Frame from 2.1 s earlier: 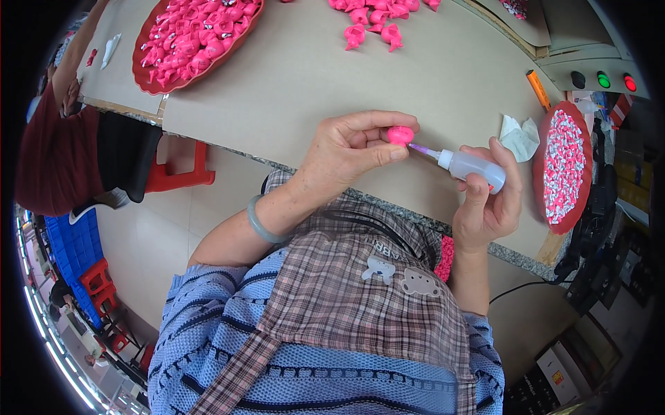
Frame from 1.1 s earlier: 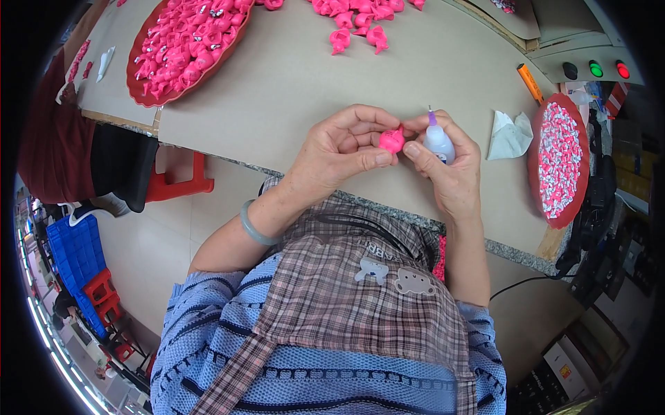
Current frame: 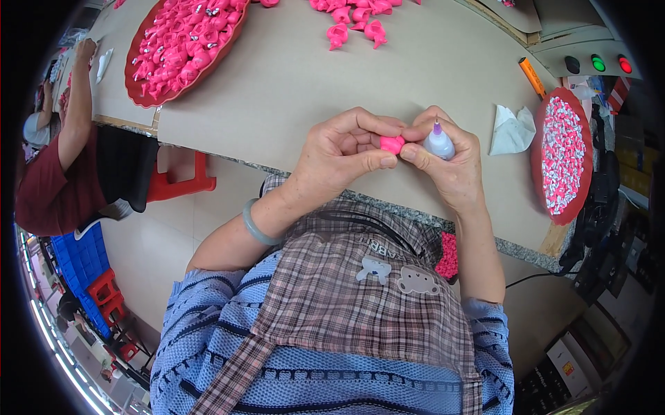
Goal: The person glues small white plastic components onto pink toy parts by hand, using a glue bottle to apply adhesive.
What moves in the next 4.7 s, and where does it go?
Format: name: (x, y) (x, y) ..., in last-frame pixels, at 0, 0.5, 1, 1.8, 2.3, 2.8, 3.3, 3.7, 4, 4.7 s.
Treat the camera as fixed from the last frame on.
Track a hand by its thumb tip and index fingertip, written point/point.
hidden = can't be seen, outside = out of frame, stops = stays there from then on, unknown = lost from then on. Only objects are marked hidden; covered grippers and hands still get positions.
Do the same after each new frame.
glue bottle with purple nozzle: (439, 143) (440, 142) (440, 142) (440, 141) (473, 155) (501, 149) (453, 161) (435, 155) (434, 159) (492, 158)
crumpled white tissue: (512, 130) (512, 130) (512, 130) (512, 130) (512, 130) (514, 128) (421, 127) (416, 125) (418, 121) (451, 126)
left hand: (394, 158)/(397, 131) (396, 157)/(397, 131) (396, 157)/(397, 131) (396, 156)/(397, 130) (388, 159)/(392, 129) (394, 159)/(407, 125) (398, 164)/(406, 118) (398, 164)/(408, 113) (402, 161)/(404, 102) (400, 165)/(409, 132)

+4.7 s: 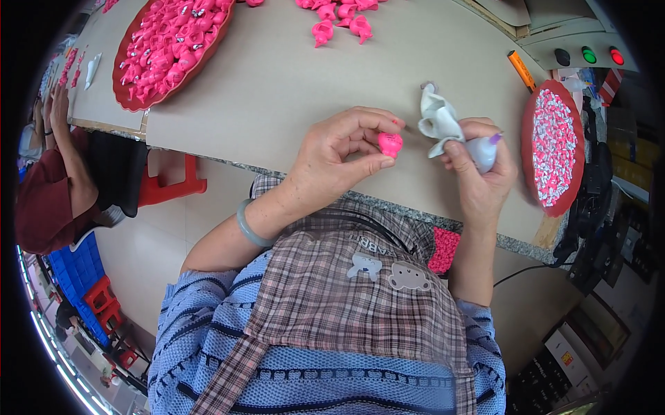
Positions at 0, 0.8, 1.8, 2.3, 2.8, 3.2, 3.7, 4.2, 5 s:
glue bottle with purple nozzle: (482, 151) (438, 161) (507, 154) (507, 168) (479, 168) (463, 144) (481, 139) (485, 129) (484, 163)
crumpled white tissue: (439, 120) (409, 123) (498, 128) (509, 130) stops
pink plastic toy part: (322, 32) (322, 32) (322, 32) (322, 32) (328, 27) (358, 100) (393, 143) (400, 138) (387, 141)
left hand: (389, 160)/(397, 127) (392, 166)/(401, 140) (385, 156)/(404, 129) (186, 39)/(178, 8) (329, 47)/(323, 25) (347, 90)/(366, 91) (388, 128)/(405, 126) (385, 131)/(407, 118) (372, 136)/(394, 121)
right hand: (448, 141)/(459, 132) (410, 160)/(417, 144) (500, 149)/(509, 132) (484, 150)/(496, 137) (450, 156)/(458, 139) (468, 146)/(473, 125) (492, 141)/(483, 120) (495, 133)/(491, 113) (499, 170)/(506, 126)

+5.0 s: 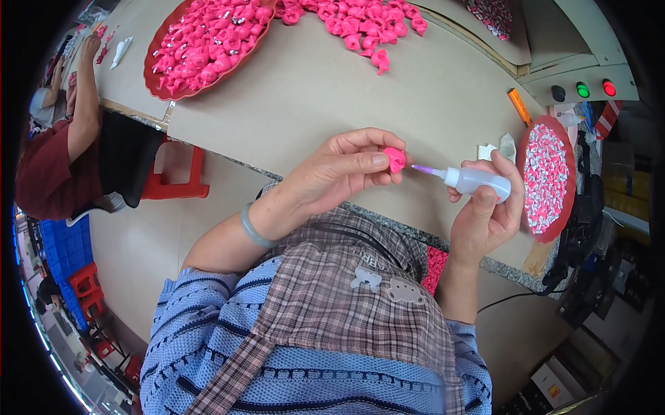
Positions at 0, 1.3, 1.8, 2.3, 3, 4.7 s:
glue bottle with purple nozzle: (476, 183) (461, 187) (460, 192) (460, 192) (464, 192) hidden
right hand: (488, 188)/(497, 152) (458, 194)/(481, 155) (454, 202)/(488, 163) stops

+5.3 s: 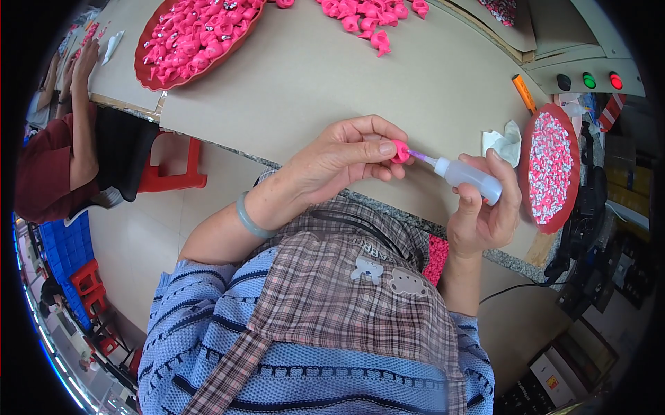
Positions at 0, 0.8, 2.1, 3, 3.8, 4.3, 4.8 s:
glue bottle with purple nozzle: (469, 178) (485, 107) (516, 19) (508, 30) (464, 166) (455, 173) (447, 181)
pink plastic toy part: (399, 151) (389, 138) (394, 142) (389, 138) (404, 143) (405, 148) (407, 152)
small white plastic component: hidden hidden hidden (482, 27) (427, 153) (419, 153) (417, 158)
left hand: (389, 142)/(404, 141) (374, 132)/(391, 125) (385, 137)/(400, 131) (380, 131)/(402, 130) (399, 139)/(412, 133) (403, 143)/(414, 138) (406, 150)/(413, 145)
right hand: (460, 184)/(495, 150) (468, 109)/(480, 103) (505, 17)/(504, 13) (485, 34)/(484, 28) (425, 160)/(429, 141) (415, 164)/(423, 147) (409, 162)/(420, 148)

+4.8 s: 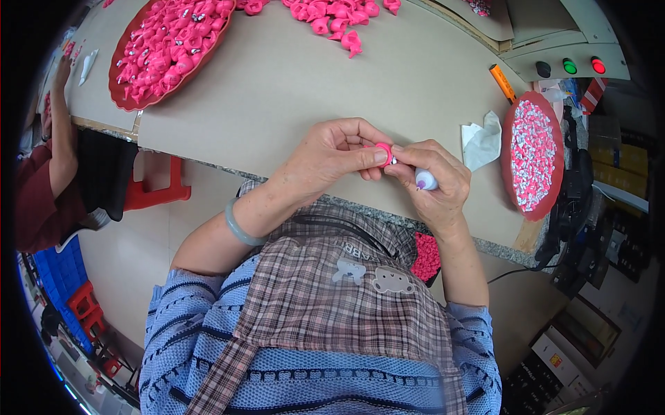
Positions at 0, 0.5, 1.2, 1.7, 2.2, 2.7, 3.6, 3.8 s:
glue bottle with purple nozzle: (426, 181) (430, 182) (412, 193) (410, 191) stops
right hand: (386, 164)/(396, 149) (399, 163)/(404, 152) (399, 168)/(402, 151) (397, 168)/(401, 153) (398, 167)/(401, 151) (398, 163)/(399, 150) stops

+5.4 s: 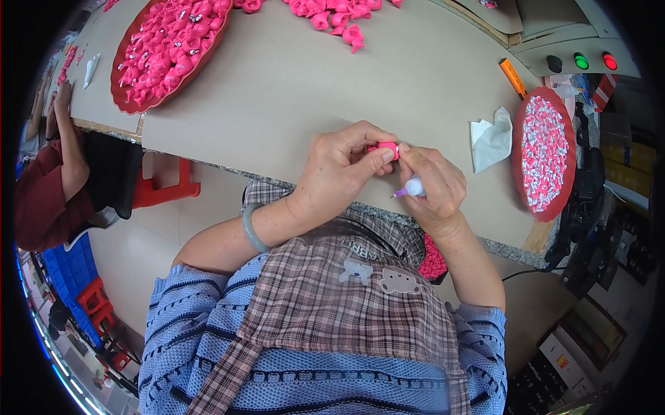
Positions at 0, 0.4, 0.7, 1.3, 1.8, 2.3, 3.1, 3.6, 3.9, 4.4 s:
glue bottle with purple nozzle: (415, 187) (415, 185) (415, 185) (435, 180) (428, 174) (425, 172) (415, 170) (405, 168) (406, 170) (411, 180)
pink plastic toy part: (387, 149) (386, 148) (386, 147) (376, 141) (362, 144) (367, 144) (374, 137) (374, 137) (379, 143) (383, 152)
small white plastic component: (398, 149) (399, 149) (398, 148) (382, 147) hidden hidden hidden hidden hidden hidden
right hand: (405, 157)/(406, 145) (405, 156)/(407, 143) (405, 158)/(406, 144) (411, 150)/(418, 138) (405, 150)/(408, 139) (402, 150)/(406, 139) (380, 152)/(395, 126) (377, 155)/(388, 127) (383, 161)/(392, 136) (386, 170)/(396, 147)

